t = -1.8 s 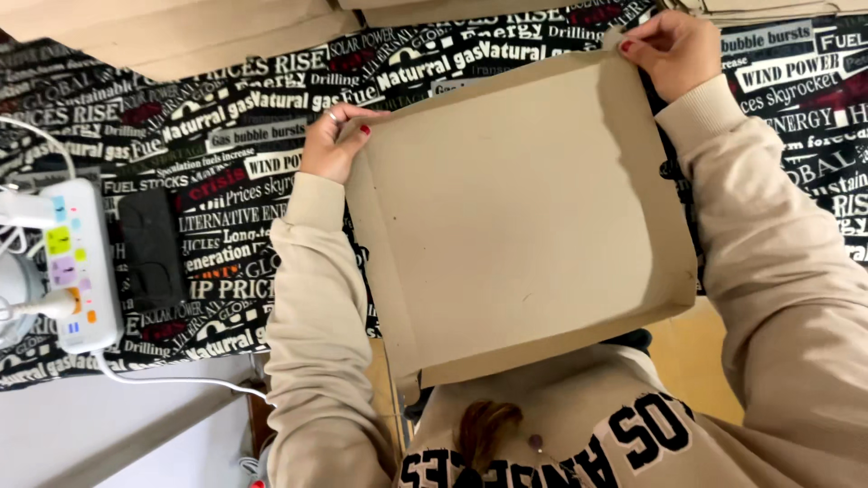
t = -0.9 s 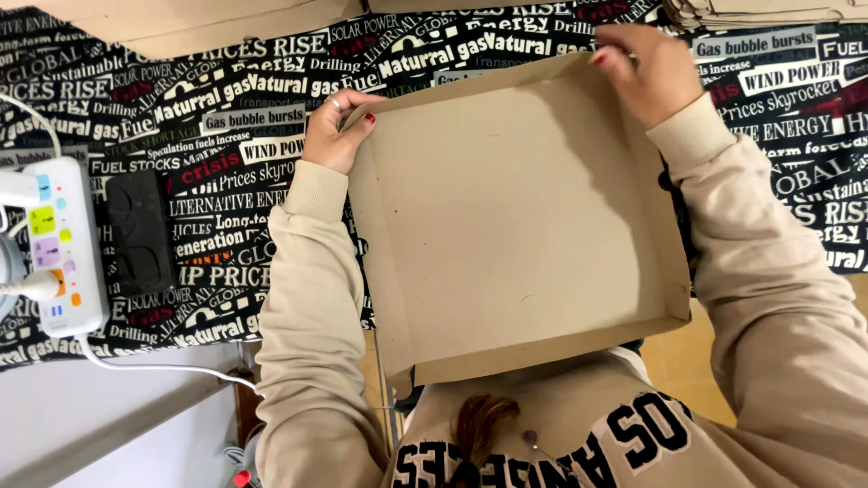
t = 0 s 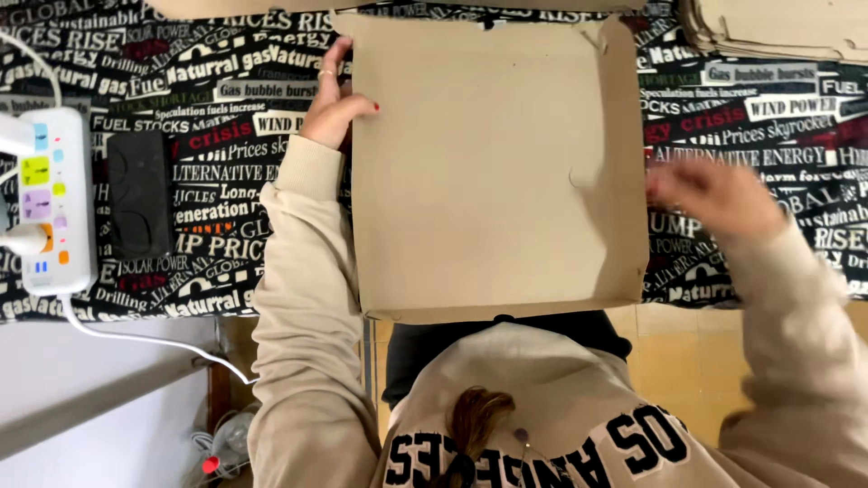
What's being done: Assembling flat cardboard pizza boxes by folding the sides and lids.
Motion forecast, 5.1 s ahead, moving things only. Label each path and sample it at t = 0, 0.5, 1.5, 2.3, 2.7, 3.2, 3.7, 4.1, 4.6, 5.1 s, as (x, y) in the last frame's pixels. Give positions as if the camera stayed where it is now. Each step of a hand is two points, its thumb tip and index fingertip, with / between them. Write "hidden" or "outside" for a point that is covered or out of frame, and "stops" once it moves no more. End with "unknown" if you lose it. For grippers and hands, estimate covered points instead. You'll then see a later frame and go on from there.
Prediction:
brown cardboard pizza box: (496, 165) (498, 192) (493, 196) (503, 196) (515, 74) (488, 198) (489, 204) (494, 197) (471, 159) (539, 113)
left hand: (371, 105)/(353, 41) (379, 86)/(356, 55) (365, 78)/(369, 59) (377, 80)/(375, 53) (286, 37)/(357, 13) (371, 79)/(370, 68) (371, 76)/(372, 69) (363, 95)/(364, 64) (312, 68)/(312, 37) (273, 45)/(293, 16)
right hand: (648, 185)/(643, 178) (605, 45)/(601, 27) (601, 54)/(599, 50) (590, 69)/(588, 44) (678, 45)/(706, 55) (622, 94)/(618, 72) (599, 48)/(583, 50) (607, 61)/(603, 22) (626, 159)/(593, 122) (727, 140)/(719, 116)

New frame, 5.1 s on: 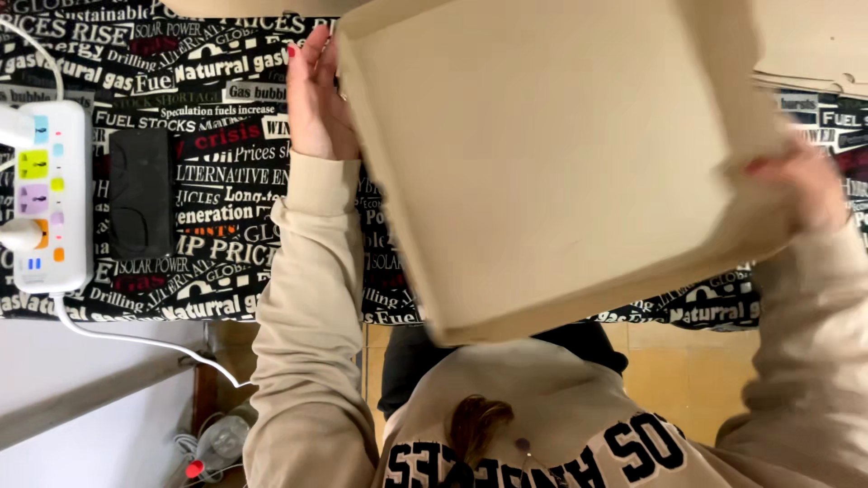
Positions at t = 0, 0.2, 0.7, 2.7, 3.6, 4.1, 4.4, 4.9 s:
brown cardboard pizza box: (556, 136) (630, 60) hidden hidden hidden hidden hidden hidden
brown cardboard pizza box: (821, 34) hidden hidden outside (599, 257) (555, 238) (558, 240) (562, 228)
left hand: (302, 60)/(321, 30) (308, 56)/(334, 44) (350, 61)/(359, 47) (488, 129)/(506, 138) (462, 181)/(461, 141) (427, 145)/(417, 116) (421, 140)/(413, 112) (419, 145)/(414, 119)
right hand: (743, 174)/(737, 150) (809, 67)/(801, 68) outside (858, 326)/outside (690, 184)/(702, 133) (689, 118)/(680, 110) (690, 105)/(675, 105) (698, 109)/(686, 89)

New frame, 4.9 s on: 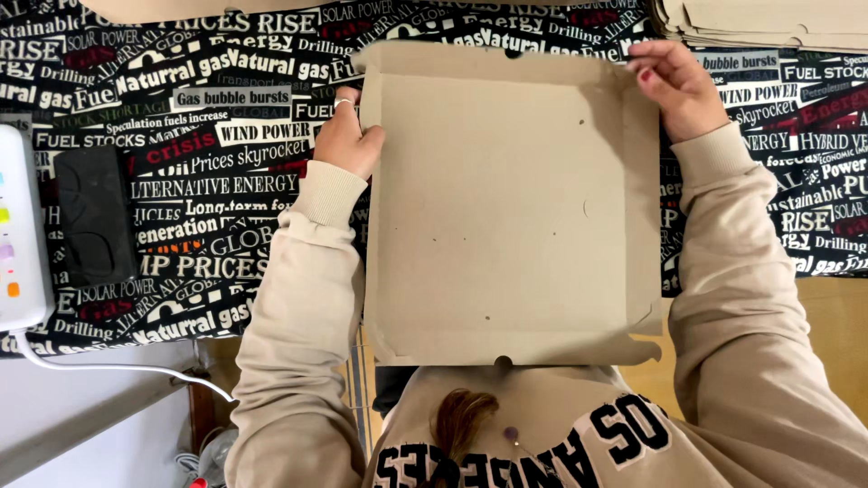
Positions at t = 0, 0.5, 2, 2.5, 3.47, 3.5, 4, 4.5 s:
brown cardboard pizza box: (510, 206) (506, 211) (494, 203) (490, 201) (497, 211) (497, 211) (503, 223) (508, 240)
left hand: (368, 133)/(360, 107) (369, 134)/(360, 102) (363, 128)/(372, 93) (367, 120)/(376, 79) (385, 124)/(369, 62) (385, 124)/(365, 60) (393, 112)/(393, 89) (393, 104)/(411, 98)
right hand: (646, 70)/(632, 50) (648, 81)/(644, 67) (639, 82)/(632, 66) (646, 86)/(634, 80) (663, 81)/(647, 75) (664, 81)/(648, 74) (670, 91)/(640, 69) (653, 95)/(638, 87)

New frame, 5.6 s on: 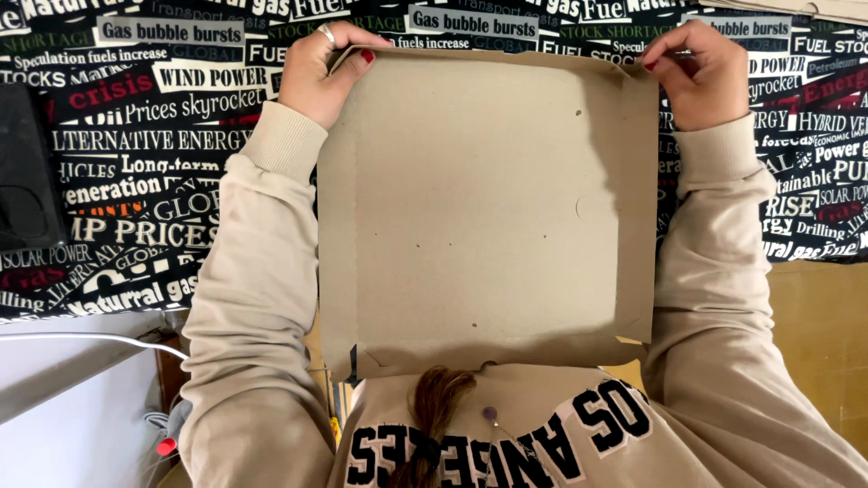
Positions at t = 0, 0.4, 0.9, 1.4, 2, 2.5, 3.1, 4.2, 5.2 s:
brown cardboard pizza box: (487, 213) (488, 210) (495, 160) (438, 118) (465, 201) (464, 189) (466, 189) (471, 49) (462, 166)
left hand: (362, 54)/(384, 47) (363, 50)/(385, 43) (302, 36)/outside (143, 46)/outside (320, 57)/(339, 23) (297, 67)/(336, 35) (309, 58)/(349, 32) outside (326, 45)/outside
right hand: (656, 57)/(650, 58) (656, 38)/(657, 34) (686, 35)/(684, 37) (640, 206)/(655, 200) (608, 53)/(600, 33) (620, 20)/(624, 15) (619, 27)/(603, 16) (747, 71)/(734, 80) (609, 42)/(600, 27)

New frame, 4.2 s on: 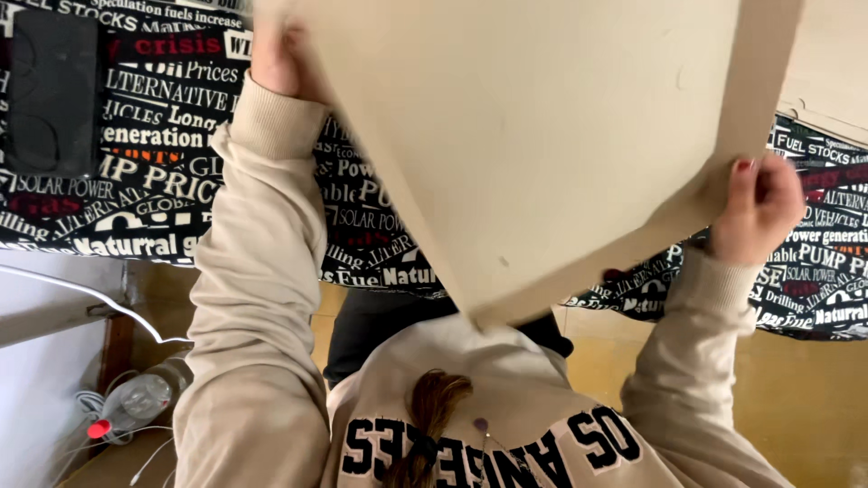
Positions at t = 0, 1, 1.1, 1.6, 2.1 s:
brown cardboard pizza box: (536, 88) (488, 192) stops
left hand: outside (391, 60)/(386, 16) (389, 59)/(388, 22) (381, 52)/(388, 35) (382, 54)/(390, 32)
right hand: (748, 158)/(737, 163) (635, 112)/(630, 98) (643, 115)/(639, 104) (645, 113)/(649, 104) (652, 110)/(644, 104)

